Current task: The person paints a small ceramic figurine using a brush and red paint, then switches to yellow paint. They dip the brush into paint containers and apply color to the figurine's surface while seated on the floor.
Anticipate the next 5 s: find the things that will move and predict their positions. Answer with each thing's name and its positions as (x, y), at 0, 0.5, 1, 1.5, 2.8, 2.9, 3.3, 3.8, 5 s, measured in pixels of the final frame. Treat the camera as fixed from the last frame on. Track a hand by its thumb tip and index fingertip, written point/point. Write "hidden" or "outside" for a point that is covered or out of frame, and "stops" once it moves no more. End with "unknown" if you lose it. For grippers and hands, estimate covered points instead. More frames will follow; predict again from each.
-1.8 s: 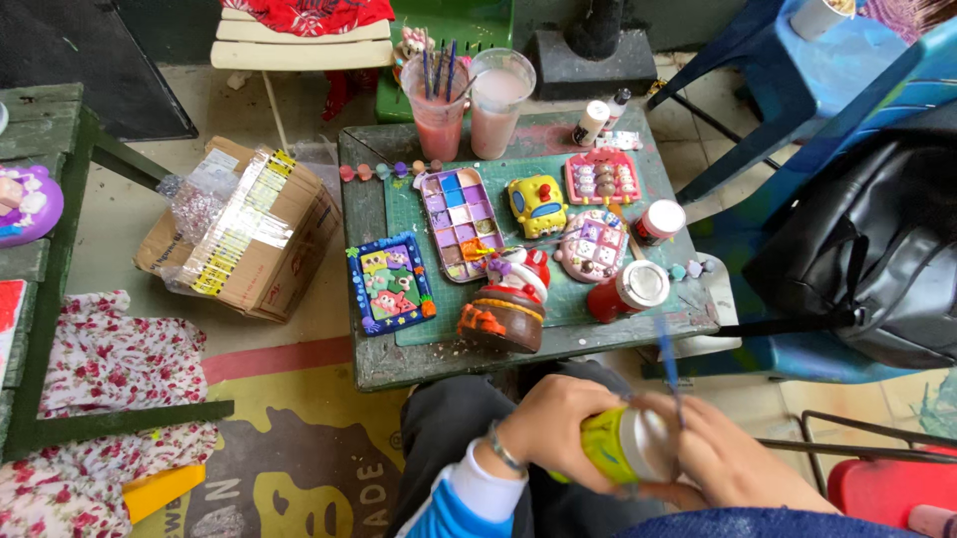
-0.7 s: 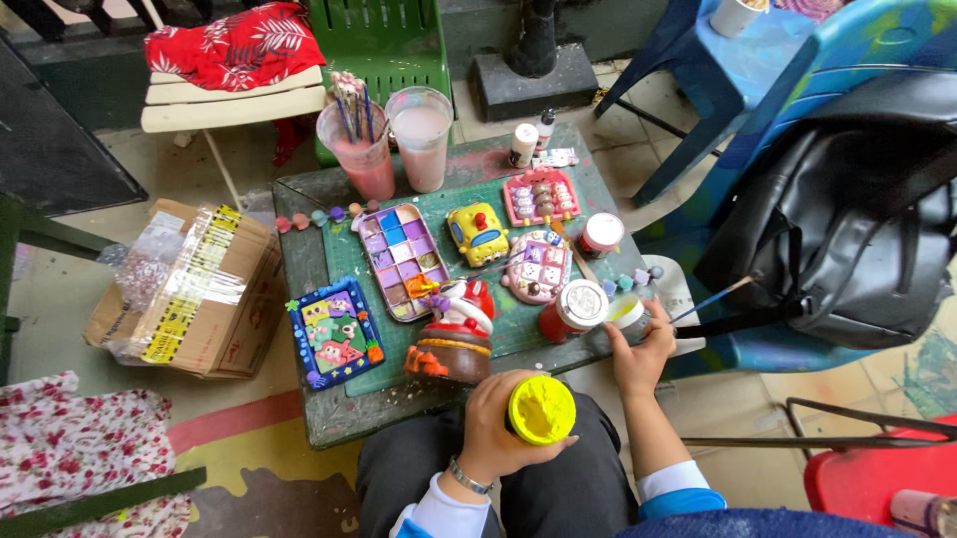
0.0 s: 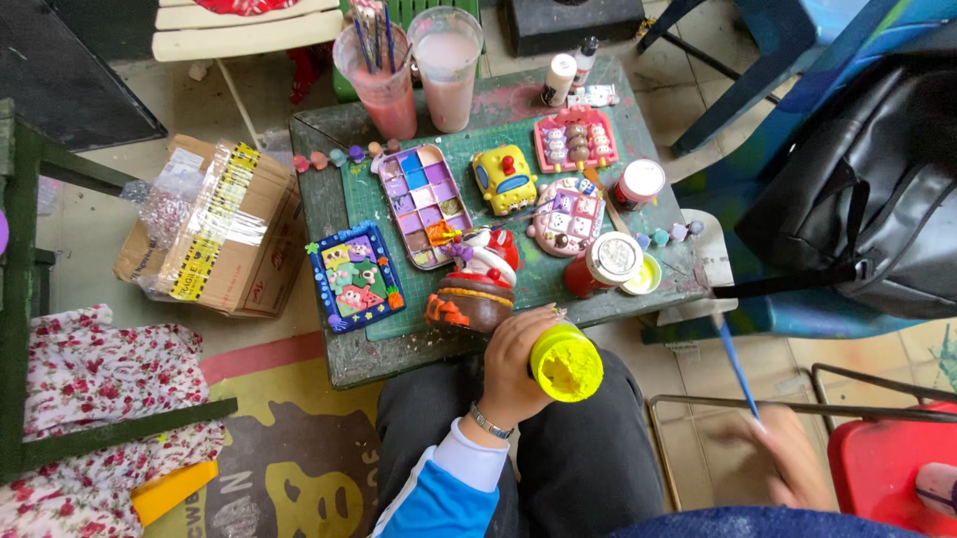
neon yellow paint jar: (565, 363) (564, 367) (565, 359) (561, 358) (311, 267) (314, 266) (328, 263) (328, 265) (336, 262)
blue paintbrush with yellow-stained tip: (736, 363) (595, 422) (612, 421) (635, 422) (432, 213) (437, 216) (438, 212) (448, 220) (459, 213)
thin blue paintbrush with red tip: (468, 233) (468, 233) (468, 233) (468, 233) hidden hidden hidden hidden (494, 220)
left hand: (575, 358)/(555, 319) (573, 363)/(552, 325) (575, 365)/(550, 319) (575, 379)/(546, 318) (347, 246)/(289, 248) (348, 247)/(293, 247) (365, 247)/(310, 242) (364, 251)/(318, 247) (369, 251)/(330, 247)
right hand: (758, 472)/(747, 417) (611, 466)/(608, 448) (656, 451)/(625, 440) (772, 508)/(709, 470) (432, 208)/(427, 195) (436, 210)/(428, 197) (435, 206)/(428, 190) (453, 209)/(464, 174) (523, 212)/(532, 201)

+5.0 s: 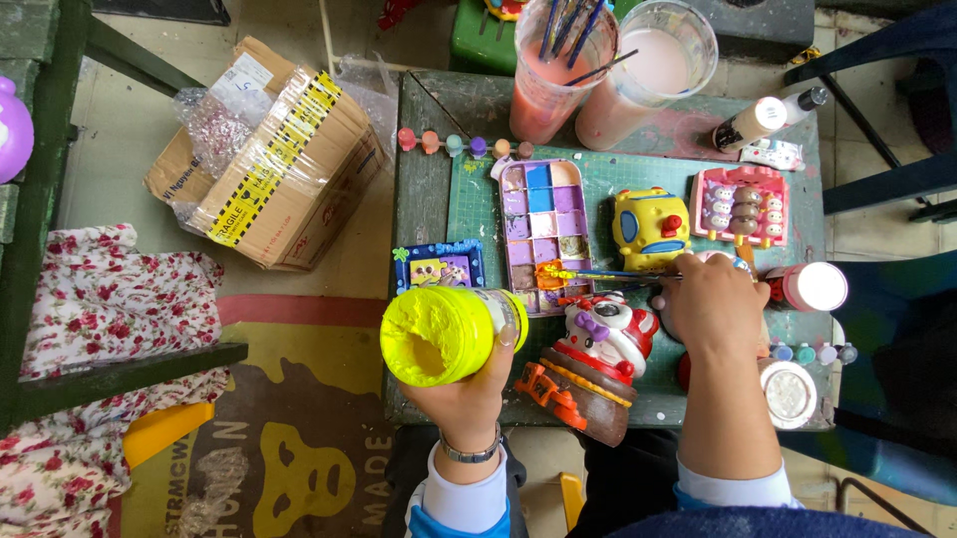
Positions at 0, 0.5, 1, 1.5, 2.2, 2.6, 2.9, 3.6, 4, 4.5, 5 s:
neon yellow paint jar: (450, 333) (450, 331) (454, 326) (451, 333) (447, 334) (441, 334) (436, 338) (417, 338) (407, 337) (398, 340) (394, 334)
thin blue paintbrush with red tip: (625, 279) (625, 280) (634, 275) (624, 279) (620, 292) (614, 251) (576, 252) (535, 260) (522, 257) (514, 247) (518, 209)
left hand: (503, 333)/(444, 305) (504, 330)/(443, 301) (507, 327)/(453, 298) (502, 335)/(447, 305) (498, 338)/(443, 309) (493, 337)/(437, 308) (486, 340)/(428, 311) (465, 340)/(409, 311) (455, 337)/(404, 313) (448, 340)/(392, 313) (447, 330)/(400, 305)
right hand: (668, 284)/(683, 271) (676, 292)/(676, 274) (681, 287)/(696, 280) (681, 292)/(688, 255) (661, 303)/(665, 290) (658, 276)/(662, 263) (621, 267)/(628, 254) (602, 266)/(606, 240) (643, 307)/(650, 277) (550, 279)/(567, 269) (575, 213)/(578, 211)

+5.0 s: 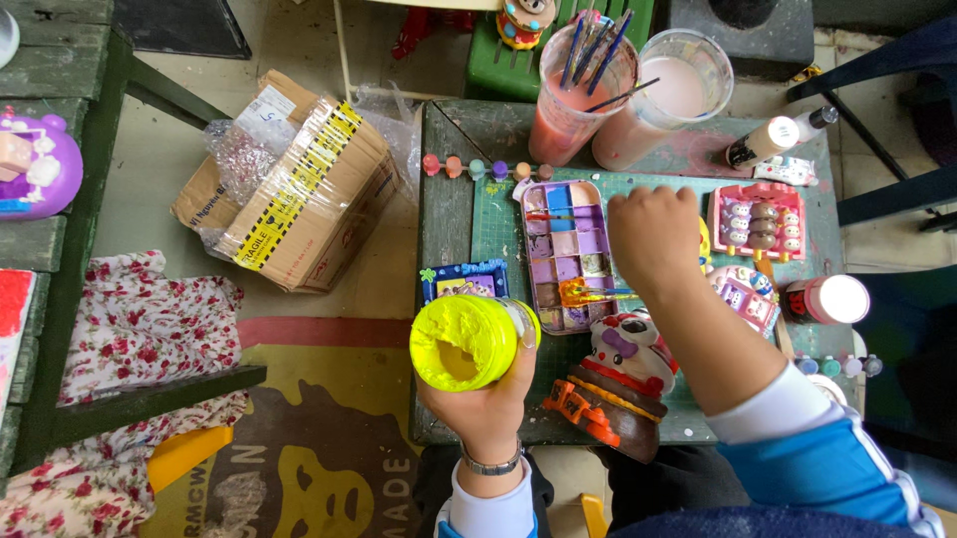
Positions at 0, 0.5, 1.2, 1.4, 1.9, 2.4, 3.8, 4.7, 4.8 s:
neon yellow paint jar: (471, 339) (482, 344) (495, 344) (498, 343) (508, 340) (512, 340) (521, 338) stops
blue paintbrush with yellow-stained tip: (610, 294) (610, 294) (685, 303) (694, 294) (706, 279) (678, 261) (665, 267) (680, 274) (672, 262)
thin blue paintbrush with red tip: (573, 217) (596, 187) stops
left hand: (525, 335)/(476, 310) (538, 337)/(481, 315) (547, 345)/(497, 317) (551, 345)/(506, 316) (561, 343)/(517, 314) (568, 341)/(520, 310) (577, 339)/(527, 307) stops
right hand: (627, 220)/(629, 219) (689, 320)/(696, 295) (709, 314)/(713, 308) (705, 316)/(717, 308) (693, 324)/(696, 305) (658, 307)/(670, 296) (621, 301)/(634, 303) stops

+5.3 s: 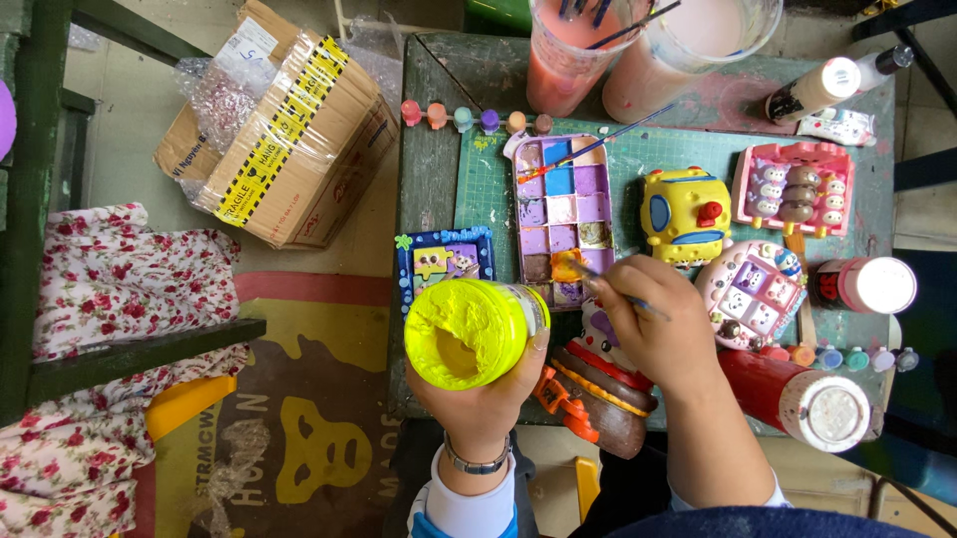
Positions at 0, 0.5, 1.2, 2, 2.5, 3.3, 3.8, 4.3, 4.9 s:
blue paintbrush with yellow-stained tip: (613, 288) (623, 293) (711, 263) (634, 293) (630, 286) (628, 284) (627, 286) (625, 285) (630, 292)
left hand: (538, 335)/(475, 287) (542, 333)/(482, 291) (540, 327)/(494, 294) (545, 329)/(499, 297) stops
right hand: (599, 285)/(612, 287) (600, 284)/(610, 294) (759, 238)/(735, 256) (610, 288)/(621, 286) (611, 278)/(622, 284) (612, 277)/(625, 285) (610, 278)/(623, 286) (611, 278)/(624, 288) (607, 283)/(619, 296)

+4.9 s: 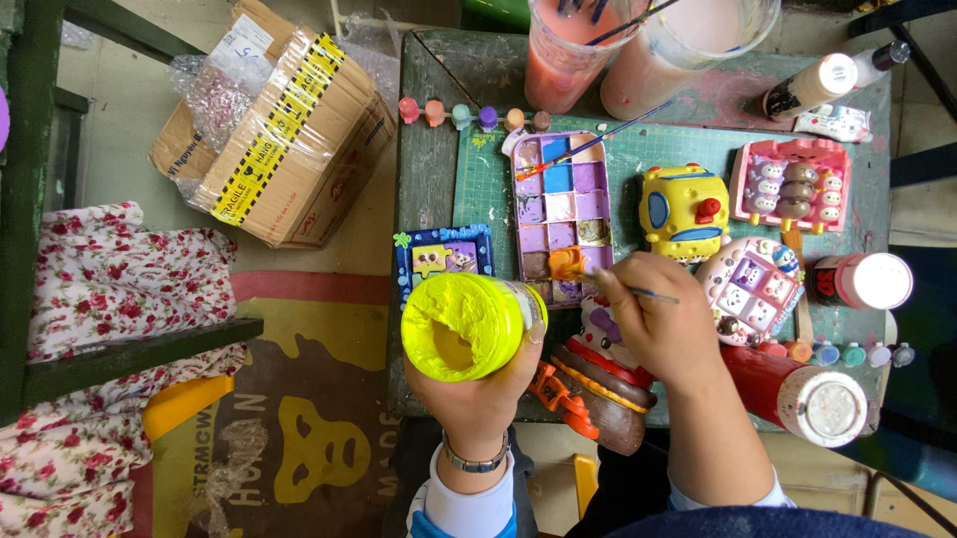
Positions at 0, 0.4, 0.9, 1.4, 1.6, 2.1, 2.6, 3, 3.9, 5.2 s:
neon yellow paint jar: (470, 326) (468, 327) (471, 324) (472, 324) (475, 327) (497, 307) (456, 298) (450, 293) (429, 272) (427, 277)
blue paintbrush with yellow-stained tip: (622, 287) (651, 264) (651, 260) (632, 278) (634, 273) (652, 257) (639, 265) stops
dark paintbrush with yellow handle end: (631, 22) (631, 22) (631, 22) (631, 22) (631, 22) (631, 22) (631, 22) (631, 22) (617, 2) (716, 24)
left hand: (533, 330)/(486, 295) (531, 331)/(484, 295) (533, 330)/(484, 295) (533, 330)/(486, 295) (538, 331)/(492, 299) (539, 305)/(462, 259) (508, 288)/(420, 263) (501, 286)/(413, 260) (481, 270)/(397, 241) (475, 274)/(391, 245)
right hand: (598, 277)/(609, 289) (652, 255)/(645, 268) (650, 257)/(655, 253) (620, 278)/(627, 275) (627, 271)/(634, 269) (669, 243)/(670, 237) (729, 240)/(784, 214) (722, 261)/(737, 237) (617, 16)/outside (774, 22)/(775, 53)

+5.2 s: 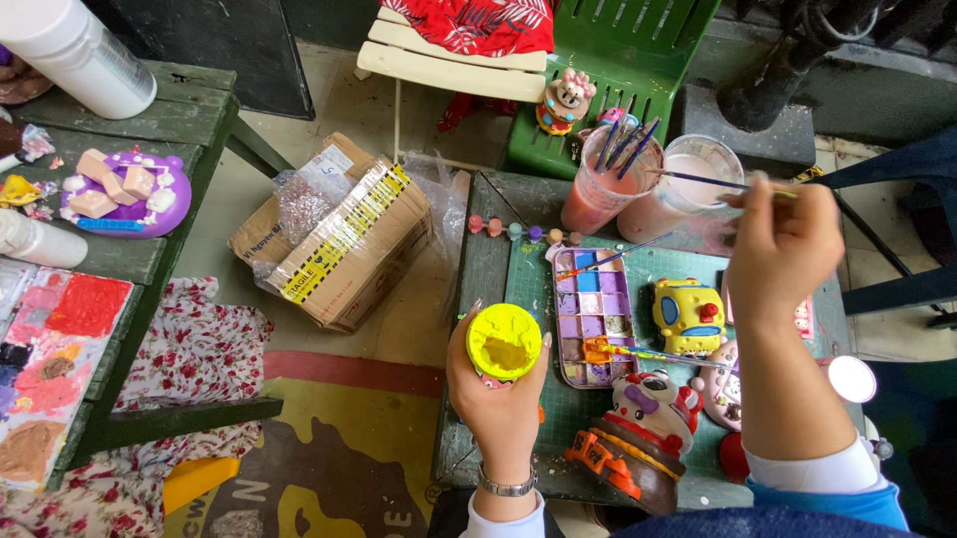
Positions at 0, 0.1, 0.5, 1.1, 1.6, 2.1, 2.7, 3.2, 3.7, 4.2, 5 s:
neon yellow paint jar: (504, 342) (505, 344) (502, 347) (506, 348) (507, 347) (504, 348) (534, 353) (559, 369) (573, 393) (565, 385) (557, 383)
dark paintbrush with yellow handle end: (718, 182) (669, 187) (655, 186) (652, 179) (710, 171) (726, 176) (796, 324) (639, 457) (607, 477) (651, 463) (621, 445)
left hand: (543, 342)/(479, 313) (544, 343)/(478, 314) (545, 346)/(479, 317) (549, 347)/(483, 321) (547, 349)/(482, 320) (547, 349)/(480, 318) (557, 358)/(502, 316) (577, 369)/(536, 329) (603, 400)/(557, 360) (598, 391)/(543, 350) (582, 387)/(534, 348)
right hand: (754, 184)/(756, 203) (698, 181)/(704, 191) (678, 167)/(684, 172) (653, 165)/(658, 171) (760, 161)/(756, 176) (769, 178)/(764, 195) (820, 324)/(823, 329) (692, 472)/(692, 462) outside/(632, 527) (699, 484)/(698, 475) (659, 479)/(653, 473)

